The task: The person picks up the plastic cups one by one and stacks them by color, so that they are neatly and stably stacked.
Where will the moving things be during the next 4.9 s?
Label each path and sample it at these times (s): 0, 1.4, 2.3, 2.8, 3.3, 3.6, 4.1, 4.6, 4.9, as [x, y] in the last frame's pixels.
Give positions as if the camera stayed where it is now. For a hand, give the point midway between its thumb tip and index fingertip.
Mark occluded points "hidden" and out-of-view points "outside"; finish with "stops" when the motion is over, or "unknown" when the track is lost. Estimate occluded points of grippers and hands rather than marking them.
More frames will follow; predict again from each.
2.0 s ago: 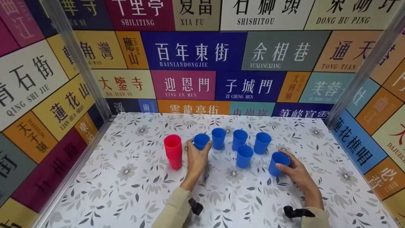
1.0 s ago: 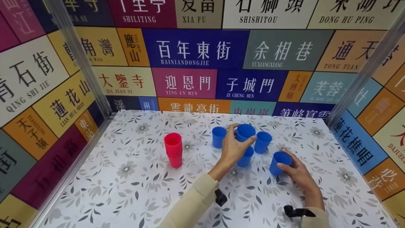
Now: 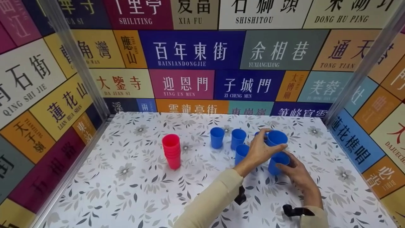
blue plastic cup: [276, 141] [281, 158] stops
blue plastic cup: [241, 154] [241, 154] [241, 154] [243, 155] [244, 155] [248, 153] [262, 143] [275, 138] [284, 139]
left hand: [283, 134] [266, 136] [245, 141] [248, 146] [249, 147] [254, 144] [268, 135] [282, 129] [290, 131]

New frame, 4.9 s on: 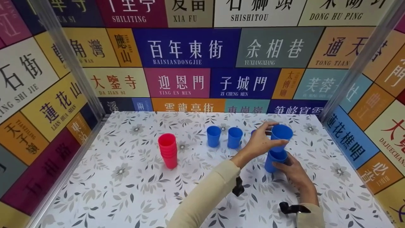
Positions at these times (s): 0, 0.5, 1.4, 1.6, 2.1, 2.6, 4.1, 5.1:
blue plastic cup: [280, 137] [282, 145] [278, 152] stops
blue plastic cup: [257, 139] [257, 139] [257, 139] [257, 139] [257, 139] [258, 138] [258, 139] [273, 128]
left hand: [286, 129] [289, 134] [264, 130] [263, 132] [259, 134] [260, 133] [262, 133] [277, 121]

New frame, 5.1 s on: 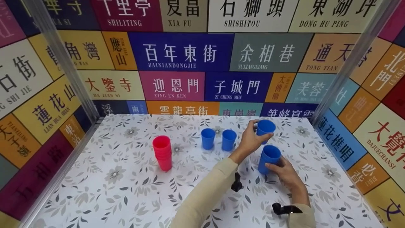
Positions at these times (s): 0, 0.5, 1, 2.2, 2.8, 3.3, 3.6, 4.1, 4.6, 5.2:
blue plastic cup: [265, 130] [277, 132] [276, 141] [273, 151] stops
left hand: [269, 123] [281, 125] [281, 134] [251, 136] [233, 141] [230, 141] [230, 139] [230, 136] [232, 132] [233, 132]

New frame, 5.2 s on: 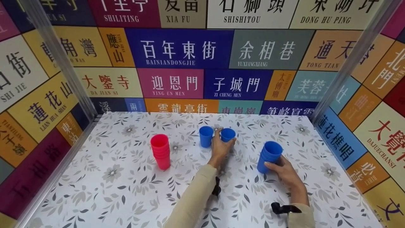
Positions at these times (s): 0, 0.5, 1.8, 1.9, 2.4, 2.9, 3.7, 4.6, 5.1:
blue plastic cup: [228, 136] [231, 133] [269, 127] [273, 130] [279, 140] [274, 147] stops
left hand: [232, 130] [236, 126] [276, 120] [279, 122] [286, 132] [274, 131] [239, 123] [211, 120] [211, 126]

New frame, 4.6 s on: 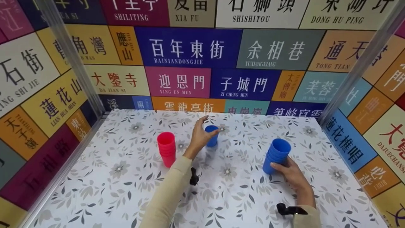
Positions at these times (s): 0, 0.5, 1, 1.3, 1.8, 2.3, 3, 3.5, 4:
blue plastic cup: [211, 136] [211, 136] [212, 135] [212, 135] [215, 129] [229, 125] [258, 124] [275, 128] [286, 131]
left hand: [218, 119] [217, 125] [217, 127] [217, 127] [220, 121] [235, 117] [262, 116] [280, 120] [290, 122]

